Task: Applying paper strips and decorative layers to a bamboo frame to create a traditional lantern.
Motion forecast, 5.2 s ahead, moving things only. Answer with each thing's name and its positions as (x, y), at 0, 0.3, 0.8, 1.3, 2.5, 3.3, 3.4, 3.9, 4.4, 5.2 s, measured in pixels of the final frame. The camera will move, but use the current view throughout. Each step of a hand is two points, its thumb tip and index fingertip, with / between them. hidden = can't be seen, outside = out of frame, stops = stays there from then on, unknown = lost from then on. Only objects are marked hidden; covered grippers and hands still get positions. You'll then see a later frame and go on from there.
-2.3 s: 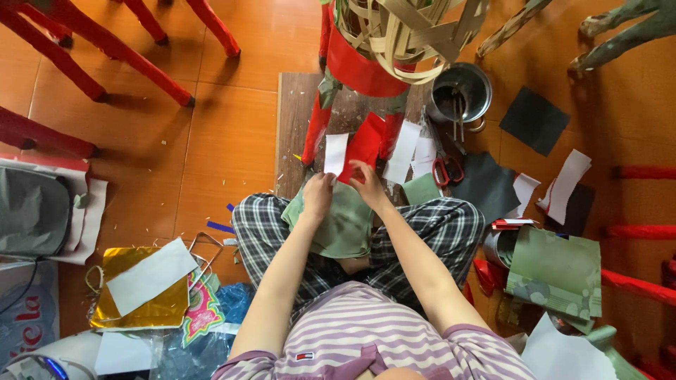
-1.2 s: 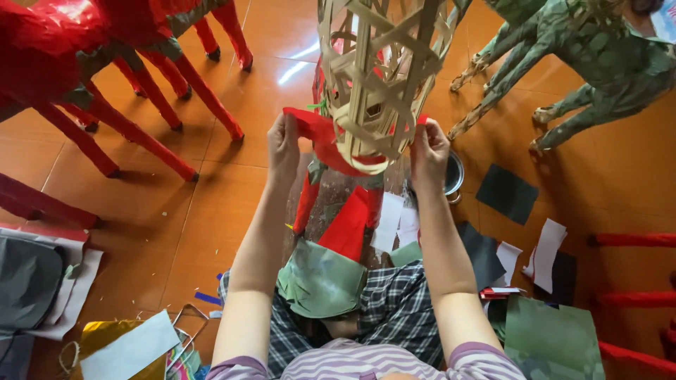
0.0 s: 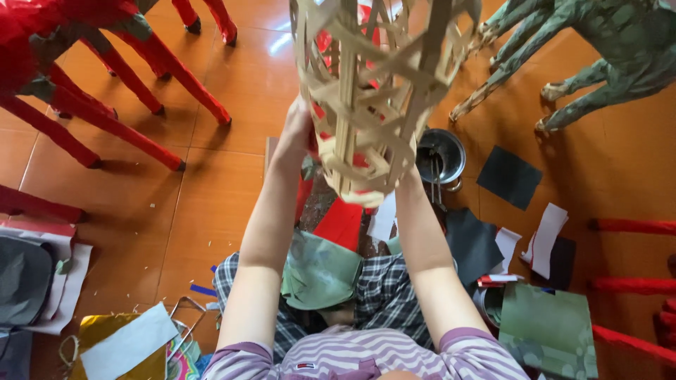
red paper strip with white back: (330, 142) (347, 133) (360, 161) (344, 163) stops
stack of red-and-white paper strips: (340, 224) (340, 224) (340, 224) (340, 224) (352, 222) (355, 237) (347, 236) (346, 244) (340, 233) (336, 225)
wooden glue brush: (435, 177) (435, 177) (435, 177) (435, 177) (435, 177) (435, 177) (435, 177) (438, 182) (426, 251) (330, 230)
left hand: (309, 82)/(326, 81) (289, 87)/(293, 71) (302, 102)/(318, 83) (297, 201)/(302, 201) (337, 242)/(332, 234) (337, 254)/(336, 245) (336, 254)/(336, 247) (325, 258)/(318, 247) (324, 260)/(327, 255) (326, 264)/(331, 254)
right hand: (391, 115)/(390, 97) (392, 120)/(391, 100) (376, 137)/(383, 116) (414, 190)/(407, 188) (343, 244)/(346, 238) (372, 238)/(369, 225) (383, 225)/(379, 225) (446, 193)/(446, 190) (444, 266)/(430, 263) (353, 260)/(349, 242)

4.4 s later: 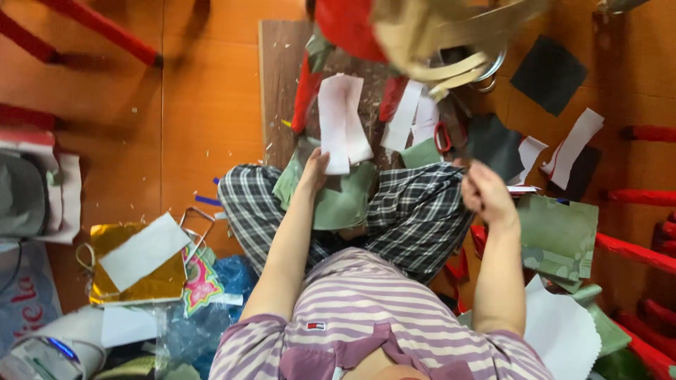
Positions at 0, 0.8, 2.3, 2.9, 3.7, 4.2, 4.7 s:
red paper strip with white back: (334, 132) (333, 126) (358, 146) (345, 73) (339, 90) (329, 53) (313, 65)
stack of red-and-white paper strips: (351, 121) (344, 111) (361, 171) stops
wooden glue brush: (461, 153) (343, 119) hidden (375, 187) stops
left hand: (329, 150)/(332, 144) (332, 154)/(338, 143) (333, 137)/(349, 141) (336, 105)/(326, 76) (356, 97)/(333, 67) (352, 103)/(336, 59) (305, 84)/(236, 47)
right hand: (469, 166)/(453, 162) (363, 152)/(359, 131) (359, 136)/(345, 125) (374, 70)/(370, 64) (369, 87)/(361, 85) (347, 84)/(346, 61) (346, 72)/(341, 53)

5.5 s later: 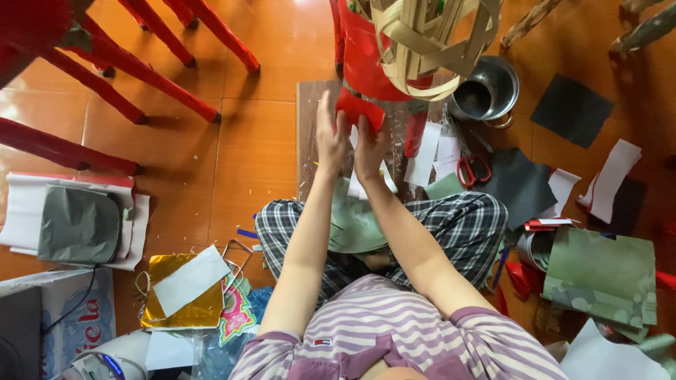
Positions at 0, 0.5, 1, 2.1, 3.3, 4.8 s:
red paper strip with white back: (359, 111) (339, 106) (328, 100) (344, 80) (307, 97) (307, 97)
wooden glue brush: (380, 205) (380, 205) (380, 205) (380, 205) (380, 205) (348, 145)
left hand: (344, 115)/(331, 96) (359, 115)/(340, 98) (352, 112)/(341, 102) (365, 102)/(368, 80) (328, 140)/(322, 122) (353, 188)/(345, 181)
right hand: (362, 117)/(364, 112) (369, 108)/(372, 96) (340, 110)/(348, 95) (325, 115)/(329, 99) (390, 134)/(413, 106) (370, 165)/(368, 158)

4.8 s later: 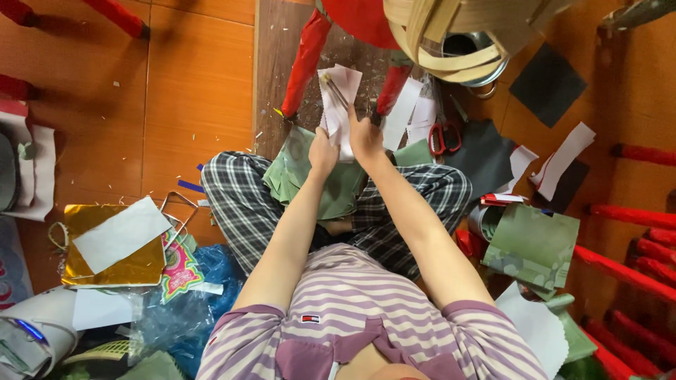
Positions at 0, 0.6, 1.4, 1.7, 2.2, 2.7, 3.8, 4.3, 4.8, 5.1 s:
red paper strip with white back: (335, 111) (334, 110) (337, 113) (355, 116) (430, 108) (449, 26) (391, 55) (388, 55) (400, 64) (400, 54)
wooden glue brush: (338, 94) (337, 94) (381, 142) (370, 160) (368, 181) stops
left hand: (334, 143)/(325, 134) (343, 138)/(336, 116) (323, 106)/(331, 98) (338, 108)/(347, 100) (367, 123)/(379, 135) (393, 83)/(375, 47) (394, 77)/(395, 59) (369, 74)/(370, 67) (387, 58)/(380, 41) (399, 59)/(393, 44)
right hand: (356, 118)/(354, 110) (350, 121)/(347, 100) (386, 182)/(385, 159) (372, 183)/(376, 163) (426, 107)/(418, 96) (419, 37)/(421, 28) (377, 60)/(386, 27) (380, 53)/(417, 20) (407, 68)/(404, 64) (413, 56)/(406, 56)

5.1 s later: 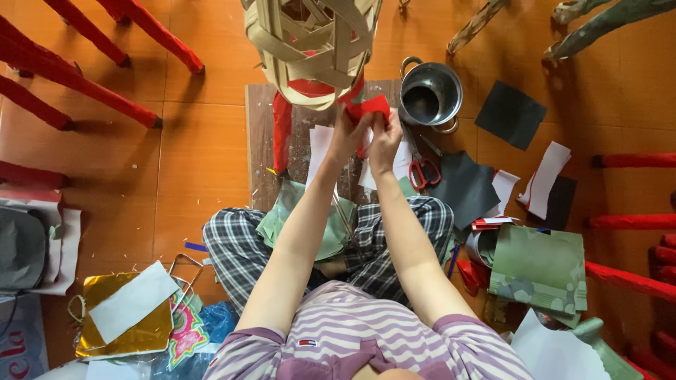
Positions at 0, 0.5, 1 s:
right hand: (380, 109)/(374, 110) (354, 120)/(368, 98) (346, 105)/(351, 86)

